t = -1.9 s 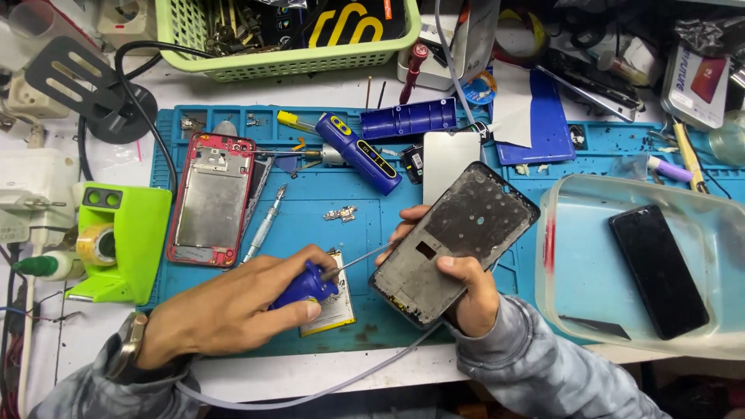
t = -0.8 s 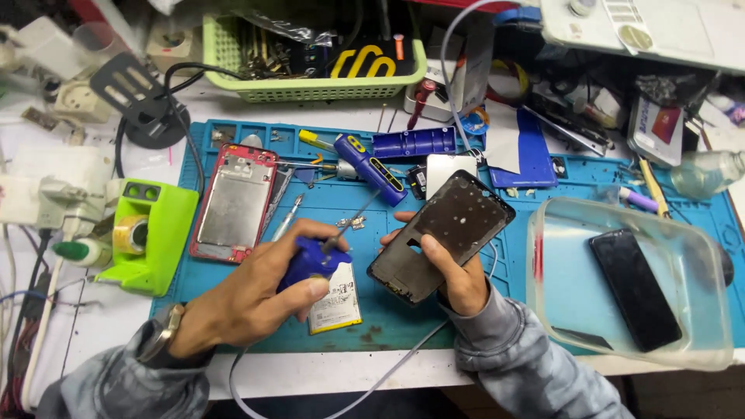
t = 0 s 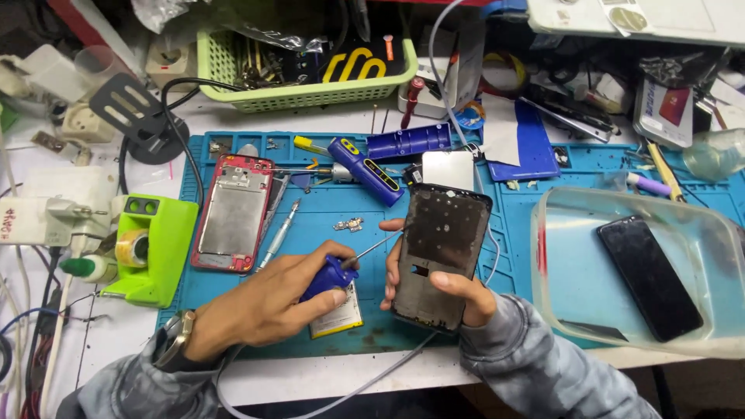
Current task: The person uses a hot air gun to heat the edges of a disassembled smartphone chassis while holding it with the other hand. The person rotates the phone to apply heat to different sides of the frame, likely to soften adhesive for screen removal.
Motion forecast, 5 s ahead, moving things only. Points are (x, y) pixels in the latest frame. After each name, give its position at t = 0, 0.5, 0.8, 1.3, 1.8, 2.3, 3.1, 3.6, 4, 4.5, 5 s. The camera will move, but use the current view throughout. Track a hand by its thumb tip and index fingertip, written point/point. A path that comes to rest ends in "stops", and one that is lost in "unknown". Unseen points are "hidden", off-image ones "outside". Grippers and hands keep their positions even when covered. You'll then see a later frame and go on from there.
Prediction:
black smartphone chassis: (440, 258) (436, 269) (434, 269) (417, 276) (403, 260) (426, 245) (411, 232) (388, 232) (384, 238) (390, 232) (393, 233)
blue corded tool with metal rod: (329, 280) (319, 268) (316, 265) (313, 271) (316, 292) (312, 313) (292, 257) (303, 231) (310, 223) (320, 231) (322, 237)
phone motherboard: hidden hidden hidden hidden (424, 243) (453, 240) (438, 231) (367, 207) (361, 210) (367, 209) (369, 212)
left hand: (345, 294)/(354, 268) (336, 281)/(343, 257) (333, 278)/(339, 253) (331, 286)/(339, 254) (329, 310)/(350, 284) (324, 338)/(350, 309) (306, 271)/(329, 248) (325, 228)/(327, 211) (347, 218)/(329, 191) (354, 234)/(337, 204) (358, 239)/(340, 208)
right hand: (433, 274)/(384, 224) (439, 290)/(378, 228) (439, 287)/(377, 231) (429, 288)/(359, 256) (401, 294)/(366, 238) (404, 279)/(406, 206) (395, 273)/(409, 198) (375, 263)/(392, 180) (366, 272)/(386, 198) (371, 247)/(385, 204) (376, 246)/(387, 193)

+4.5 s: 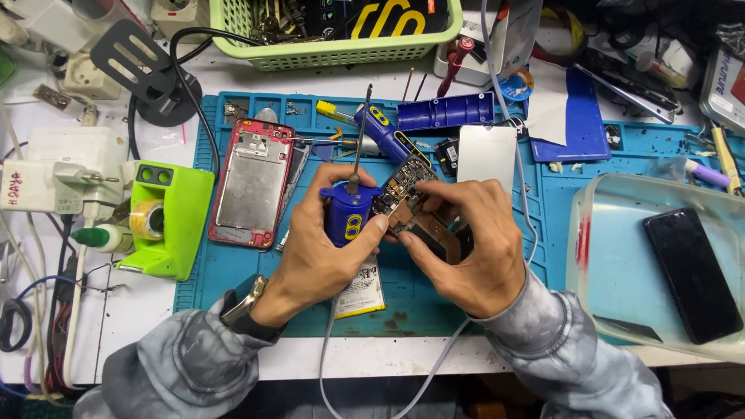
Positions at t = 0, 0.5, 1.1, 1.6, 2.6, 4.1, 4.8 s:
black smartphone chassis: (426, 219) (430, 220) (434, 220) (440, 218) (428, 222) (453, 239) (563, 190)
blue corded tool with metal rod: (348, 214) (350, 221) (352, 227) (352, 238) (361, 254) (343, 225) (384, 295)
phone motherboard: (402, 192) (403, 195) (407, 197) (409, 197) (412, 206) hidden (466, 196)
left hand: (386, 219)/(368, 184) (390, 225)/(371, 189) (391, 231)/(371, 199) (392, 242)/(371, 203) (396, 254)/(379, 222) (384, 227)/(365, 197) (408, 319)/(407, 293)
right hand: (402, 233)/(423, 187) (408, 232)/(426, 176) (413, 235)/(437, 182) (413, 239)/(445, 181) (411, 246)/(433, 174) (453, 240)/(449, 148) (656, 215)/(526, 125)

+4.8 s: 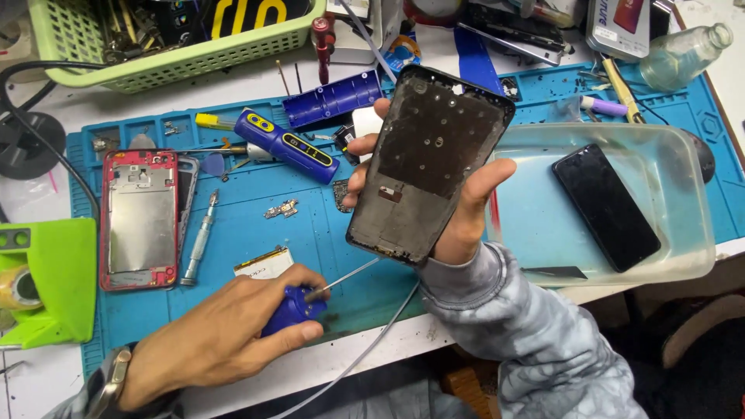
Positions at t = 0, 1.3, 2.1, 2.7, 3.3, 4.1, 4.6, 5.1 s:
black smartphone chassis: (428, 165) (441, 191) (439, 183) (441, 182) (432, 186) (350, 246) (296, 286) (341, 249)
blue corded tool with metal rod: (293, 310) (312, 313) (311, 310) (307, 327) (303, 317) (218, 259) (170, 244) (217, 240)
left hand: (319, 329)/(323, 299) (339, 326)/(342, 297) (337, 326)/(344, 291) (334, 346)/(343, 318) (330, 332)/(342, 297) (273, 254)/(242, 226) (234, 243)/(202, 215) (249, 250)/(256, 234)
right hand: (513, 173)/(383, 105) (485, 207)/(375, 174) (484, 187)/(399, 150) (489, 186)/(419, 141) (471, 190)/(408, 146) (376, 253)/(325, 175) (348, 219)/(256, 253) (363, 188)/(287, 249)

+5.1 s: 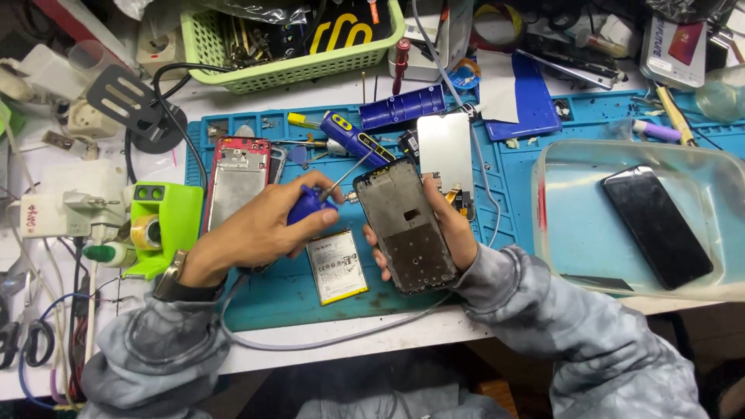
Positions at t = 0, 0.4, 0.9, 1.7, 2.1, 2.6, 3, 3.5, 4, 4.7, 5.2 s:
black smartphone chassis: (404, 227) (420, 218) (420, 220) (417, 222) (418, 220) (419, 218) (416, 222) (417, 219) (419, 220) (421, 228) (423, 237)
blue corded tool with metal rod: (309, 206) (306, 228) (305, 233) (296, 224) (297, 225) (296, 222) (294, 220) (297, 219) (293, 218) (295, 229) (284, 225)
left hand: (334, 216)/(336, 207) (331, 245)/(333, 243) (330, 249)/(332, 244) (324, 236)/(323, 230) (328, 242)/(327, 234) (324, 235)/(322, 228) (322, 232)/(323, 219) (323, 232)/(331, 212) (318, 232)/(331, 218) (321, 244)/(333, 229) (310, 243)/(325, 223)
right hand: (427, 177)/(359, 223) (449, 174)/(377, 212) (452, 178)/(374, 210) (449, 181)/(372, 213) (449, 184)/(372, 213) (447, 184)/(374, 213) (441, 188)/(373, 231) (441, 180)/(373, 235) (444, 183)/(375, 212) (441, 192)/(375, 224) (439, 195)/(373, 236)

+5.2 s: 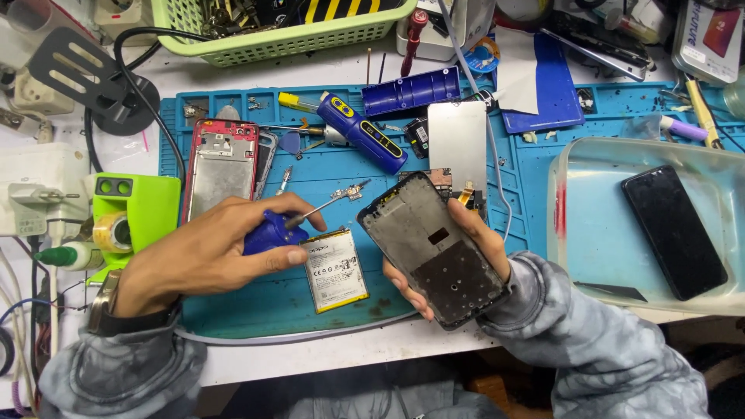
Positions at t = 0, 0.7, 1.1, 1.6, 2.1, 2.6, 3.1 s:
black smartphone chassis: (433, 249) (434, 247) (436, 249) (436, 245) (437, 244) (438, 242) (435, 234)
left hand: (304, 257)/(321, 229) (304, 271)/(317, 245) (301, 261)/(312, 240) (307, 269)/(316, 248) (307, 270)/(318, 245) (309, 268)/(322, 246) (312, 256)/(320, 238)
right hand: (452, 202)/(376, 246) (456, 202)/(376, 243) (459, 204)/(380, 243) (463, 200)/(380, 237) (463, 200)/(381, 239) (465, 198)/(383, 232) (469, 208)/(389, 215)

